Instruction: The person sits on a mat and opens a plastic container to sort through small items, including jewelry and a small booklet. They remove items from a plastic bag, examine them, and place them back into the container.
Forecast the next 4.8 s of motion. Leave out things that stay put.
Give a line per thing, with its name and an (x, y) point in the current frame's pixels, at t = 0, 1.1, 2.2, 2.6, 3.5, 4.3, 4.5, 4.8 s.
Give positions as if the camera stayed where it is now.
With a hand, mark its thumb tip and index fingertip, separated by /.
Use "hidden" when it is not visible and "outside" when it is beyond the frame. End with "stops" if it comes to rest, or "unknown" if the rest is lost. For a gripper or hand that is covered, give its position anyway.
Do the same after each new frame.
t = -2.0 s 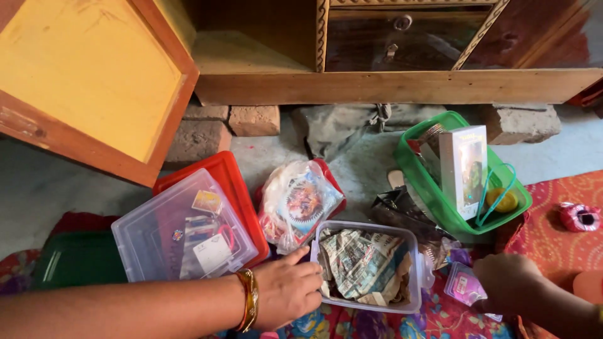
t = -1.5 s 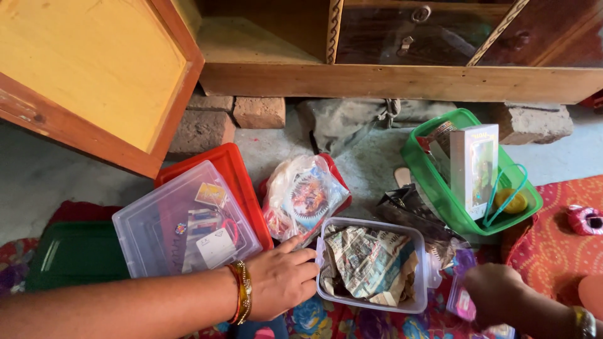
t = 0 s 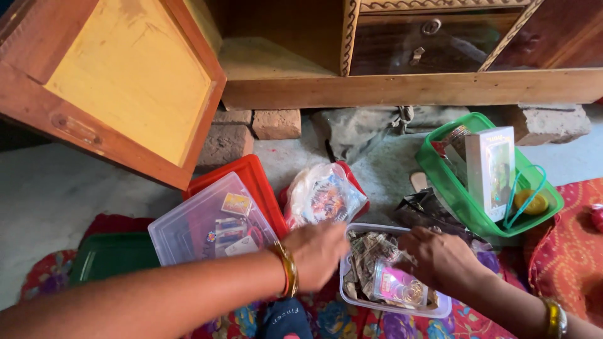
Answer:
small pink jewelry packet: (399, 286) (401, 280) (408, 292) (411, 297) (411, 297) (411, 297) (411, 297) hidden
black earring card in clear sleeve: (433, 215) (433, 215) (389, 262) (372, 253) (378, 269) (381, 269) (384, 270) (385, 279)
white translucent plastic bag with booklets: (324, 198) (328, 215) (332, 208) stops
left hand: (329, 259)/(335, 249) (322, 211)/(301, 191) (363, 253)/(369, 230) (329, 274)/(333, 236) (324, 294)/(331, 258) (329, 292)/(333, 265) (333, 290)/(336, 267) (338, 290)/(338, 266)
right hand: (401, 269)/(401, 247) (383, 310)/(392, 300) (410, 223)/(397, 212) (413, 218)/(412, 223) (408, 235)/(405, 239) (408, 241)/(399, 235) (410, 243)/(402, 235) (416, 253)/(412, 235)

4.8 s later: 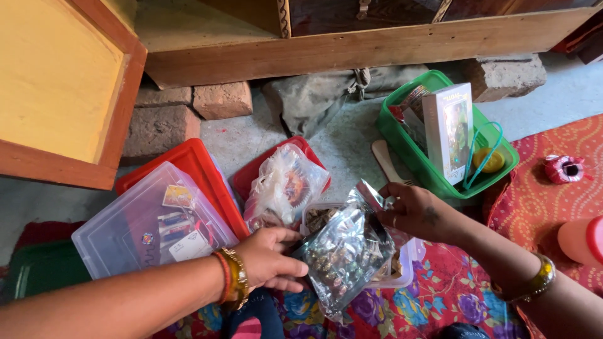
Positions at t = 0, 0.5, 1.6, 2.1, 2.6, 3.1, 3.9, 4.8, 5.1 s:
black earring card in clear sleeve: (345, 254) (356, 240) (351, 240) (351, 243) (351, 231) (361, 257) stops
white translucent plastic bag with booklets: (285, 188) (285, 188) (285, 188) (298, 197) (287, 188) (298, 129) (374, 246) (365, 239) (362, 243)
left hand: (305, 267)/(306, 241) (323, 223)/(315, 205) (307, 251)/(316, 229) (310, 186)/(289, 161) (271, 181)/(265, 171) (276, 125)/(274, 109) (342, 285)/(357, 221) (332, 250)/(341, 237) (323, 253)/(343, 230)
right hand: (383, 218)/(379, 199) (400, 238)/(400, 198) (388, 260)/(383, 245) (382, 258)/(379, 228) (355, 260)/(318, 235) (361, 226)/(352, 210) (383, 261)/(383, 220) (390, 270)/(383, 225) (382, 273)/(378, 224)

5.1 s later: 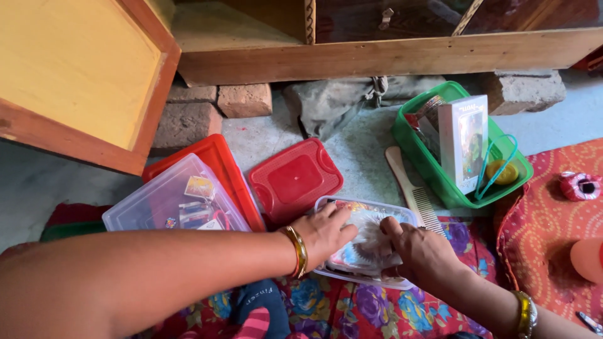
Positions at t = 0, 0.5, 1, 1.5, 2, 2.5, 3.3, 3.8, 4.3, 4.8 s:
white translucent plastic bag with booklets: (366, 242) (360, 244) (369, 244) (368, 244) (372, 239) (410, 209) (438, 259) (403, 223) (394, 227) (405, 263)
left hand: (328, 252)/(348, 230) (334, 243)/(336, 213) (337, 239)/(347, 215) (329, 252)/(343, 224) (369, 204)/(353, 185) (359, 151)/(369, 131) (342, 215)/(359, 206) (319, 209)/(326, 209) (317, 232)/(325, 212) (375, 323)/(405, 195)
right hand: (385, 276)/(384, 227) (391, 277)/(381, 225) (389, 264)/(384, 217) (381, 260)/(381, 215) (398, 217)/(393, 204) (467, 205)/(455, 181) (515, 273)/(476, 253) (486, 268)/(457, 236) (441, 264)/(391, 227) (426, 278)/(412, 262)

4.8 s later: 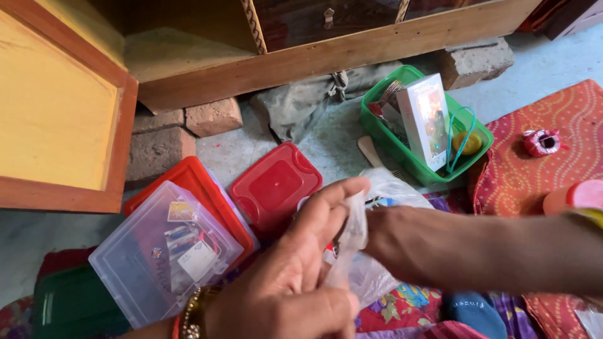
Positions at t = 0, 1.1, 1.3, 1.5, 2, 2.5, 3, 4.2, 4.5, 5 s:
white translucent plastic bag with booklets: (375, 245) (363, 248) (373, 248) (372, 249) (357, 259) (374, 267) (372, 266) (370, 251) stops
black and red Kali Kavach booklet: hidden hidden hidden hidden (369, 232) (378, 239) (390, 231) (350, 169) (342, 168) (363, 172)
left hand: (339, 302)/(356, 184) (345, 309)/(343, 209) (355, 309)/(356, 208) (346, 301)/(348, 204) (322, 272)/(323, 210) (346, 264)/(352, 250) (365, 247)/(371, 225) (324, 165)/(334, 162) (317, 160)/(326, 155) (331, 175)/(334, 172)
right hand: (399, 255)/(385, 243) (439, 279)/(419, 272) (407, 247)/(397, 227) (396, 243)/(373, 214) (400, 290)/(394, 284) (429, 279)/(394, 228) (416, 291)/(401, 269) (407, 188)/(400, 161) (390, 192)/(373, 169) (404, 159)/(397, 170)

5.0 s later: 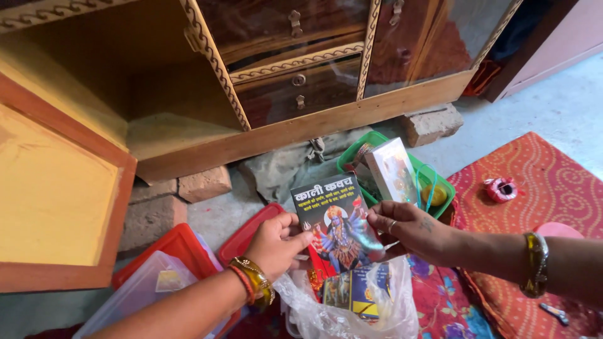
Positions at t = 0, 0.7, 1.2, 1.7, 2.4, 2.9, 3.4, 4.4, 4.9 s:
white translucent plastic bag with booklets: (351, 306) (351, 306) (347, 319) (345, 311) (346, 309) (347, 311) hidden hidden (346, 312)
black and red Kali Kavach booklet: (337, 229) (348, 240) (350, 242) (359, 241) (370, 248) (371, 252) stops
left hand: (309, 234)/(311, 231) (320, 250)/(322, 242) (312, 266)/(313, 251) (300, 291)/(300, 266) (289, 317)/(294, 278) (287, 319)/(293, 280) unknown
right hand: (371, 216)/(367, 226) (378, 249)/(376, 246) (382, 252)/(377, 247) (391, 250)/(382, 245) (403, 257)/(393, 250) (402, 262)/(395, 256) stops

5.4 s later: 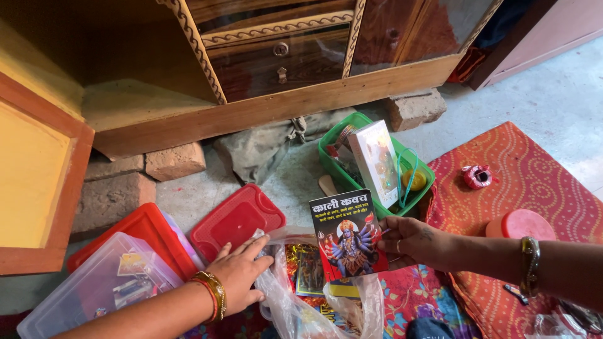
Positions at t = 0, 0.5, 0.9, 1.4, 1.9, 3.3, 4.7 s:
white translucent plastic bag with booklets: (322, 294) (322, 298) (328, 320) stops
black and red Kali Kavach booklet: (348, 234) (343, 236) (319, 249) (305, 250) (312, 250) (319, 250) (318, 252)
left hand: (261, 297)/(268, 262) (258, 292)/(267, 263) (276, 273)/(281, 262) (318, 249)/(304, 256) (293, 255)/(295, 260) (279, 256)/(283, 263) (273, 258)/(278, 267)
right hand: (378, 243)/(370, 239) (372, 244)/(367, 241) (349, 256)/(342, 252) (323, 280)/(316, 255) (333, 237)/(325, 244) (360, 253)/(351, 250) (365, 249)/(353, 251)

